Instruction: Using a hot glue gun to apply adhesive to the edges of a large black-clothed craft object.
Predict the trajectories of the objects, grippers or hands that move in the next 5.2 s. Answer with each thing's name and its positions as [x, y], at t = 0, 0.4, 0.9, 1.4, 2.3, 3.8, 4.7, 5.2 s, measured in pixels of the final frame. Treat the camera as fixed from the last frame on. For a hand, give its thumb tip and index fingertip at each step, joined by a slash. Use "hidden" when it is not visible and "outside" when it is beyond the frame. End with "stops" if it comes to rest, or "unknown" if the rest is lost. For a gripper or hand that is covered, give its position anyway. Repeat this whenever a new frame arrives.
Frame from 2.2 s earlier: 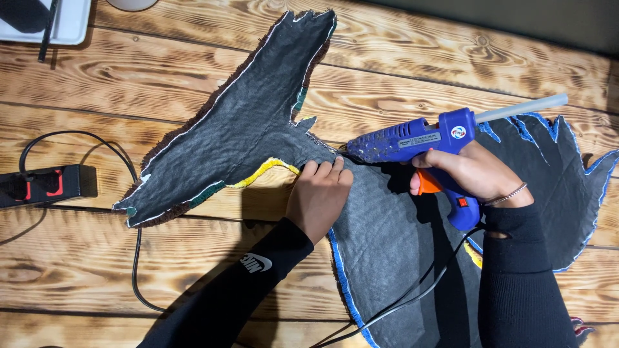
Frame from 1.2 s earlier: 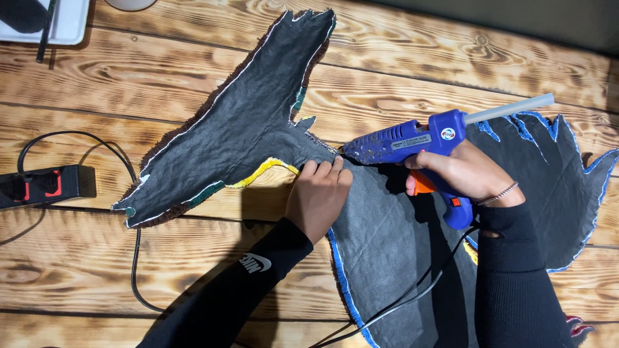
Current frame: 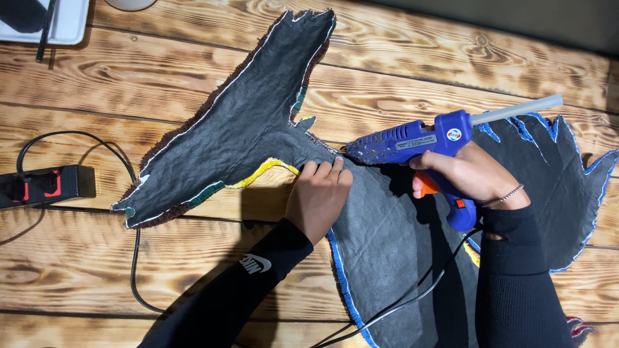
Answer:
blue hot glue gun: [431, 142] [431, 144] [432, 145] [436, 145] [440, 145] [440, 186] [446, 237] [449, 235]
left hand: [342, 180]/[335, 187] [342, 180]/[336, 188] [342, 180]/[335, 188] [342, 182]/[337, 187] [343, 181]/[337, 189] [311, 171]/[303, 169] [206, 155]/[188, 159] [333, 227]/[327, 218]
right hand: [420, 161]/[414, 167] [418, 163]/[412, 169] [419, 164]/[413, 170] [423, 164]/[416, 172] [430, 163]/[421, 166] [431, 200]/[406, 196] [442, 249]/[411, 238] [439, 249]/[416, 240]

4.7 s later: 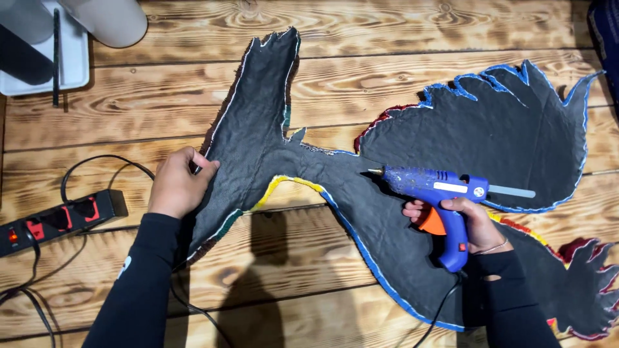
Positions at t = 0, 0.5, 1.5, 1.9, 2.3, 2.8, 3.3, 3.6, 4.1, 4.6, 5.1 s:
blue hot glue gun: [448, 191] [449, 189] [443, 138] [437, 130] [438, 126] [436, 126] [435, 126] [439, 124] [432, 126] stops
left hand: [218, 164]/[204, 171] [343, 203]/[336, 196] [366, 199]/[355, 200] [366, 199]/[354, 200] [366, 197]/[353, 201] [364, 198]/[354, 200] [363, 198]/[354, 199] [364, 198]/[354, 201] [360, 199]/[355, 201] [357, 200]/[354, 203] [356, 202]/[354, 204]
right hand: [446, 203]/[417, 201] [442, 203]/[421, 200] [429, 148]/[418, 167] [423, 140]/[415, 163] [426, 137]/[416, 161] [424, 139]/[414, 159] [425, 140]/[415, 158] [430, 139]/[418, 158] [420, 138]/[414, 160] stops

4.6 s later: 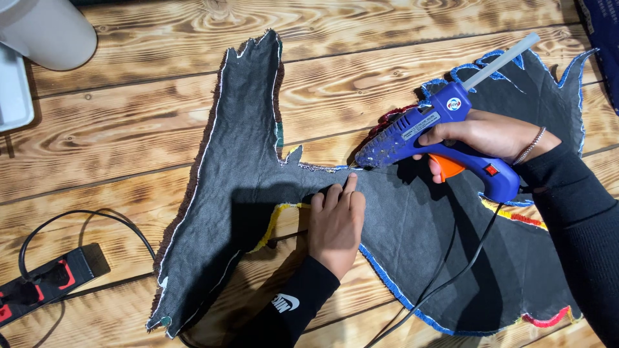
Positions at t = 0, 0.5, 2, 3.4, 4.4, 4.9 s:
right hand: [426, 136]/[418, 157] [424, 137]/[418, 160] [423, 138]/[421, 162] [432, 139]/[426, 162] stops

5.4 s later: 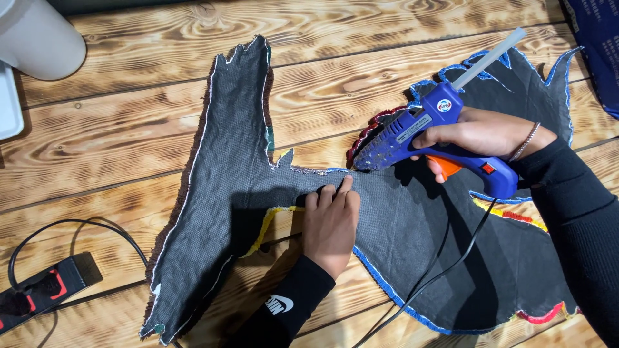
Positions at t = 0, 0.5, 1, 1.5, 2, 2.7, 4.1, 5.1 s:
blue hot glue gun: [429, 124] [431, 123] [432, 122] [430, 125] [434, 122] [439, 122] [489, 156] [496, 203]
left hand: [351, 207]/[350, 207] [354, 207]/[352, 208] [353, 206]/[353, 207] [355, 205]/[354, 207] [354, 206]/[353, 207] [352, 207]/[353, 207] [339, 190]/[338, 175] [367, 152]/[352, 158]
right hand: [416, 140]/[422, 158] [418, 139]/[423, 158] [420, 138]/[425, 160] [416, 141]/[425, 162] [419, 138]/[424, 157] [429, 137]/[424, 150] [510, 156]/[465, 167] [516, 210]/[474, 213]

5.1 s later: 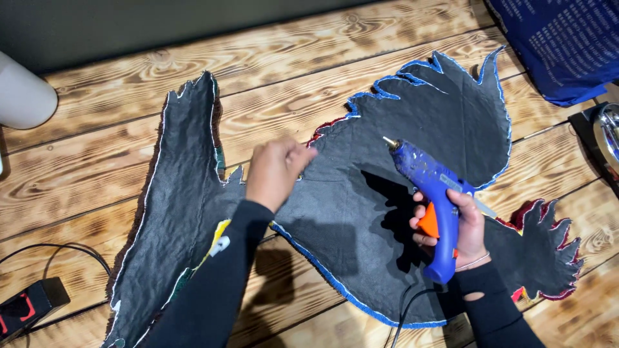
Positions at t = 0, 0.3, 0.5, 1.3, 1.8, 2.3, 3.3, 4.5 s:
blue hot glue gun: [435, 186] [438, 204] [446, 201] [455, 186] [439, 188] [413, 164] [388, 106] [367, 91]
left hand: [313, 153]/[303, 161] [324, 188]/[323, 181] [327, 206]/[318, 205] [312, 214]/[313, 207] [314, 224]/[307, 212] [300, 206]/[297, 201] [339, 149]/[308, 124] [347, 144]/[312, 124]
right hand: [453, 190]/[418, 197] [453, 209]/[417, 210] [461, 205]/[422, 207] [474, 191]/[433, 194] [460, 192]/[422, 199] [430, 167]/[398, 177] [389, 109]/[369, 120] [362, 98]/[354, 115]

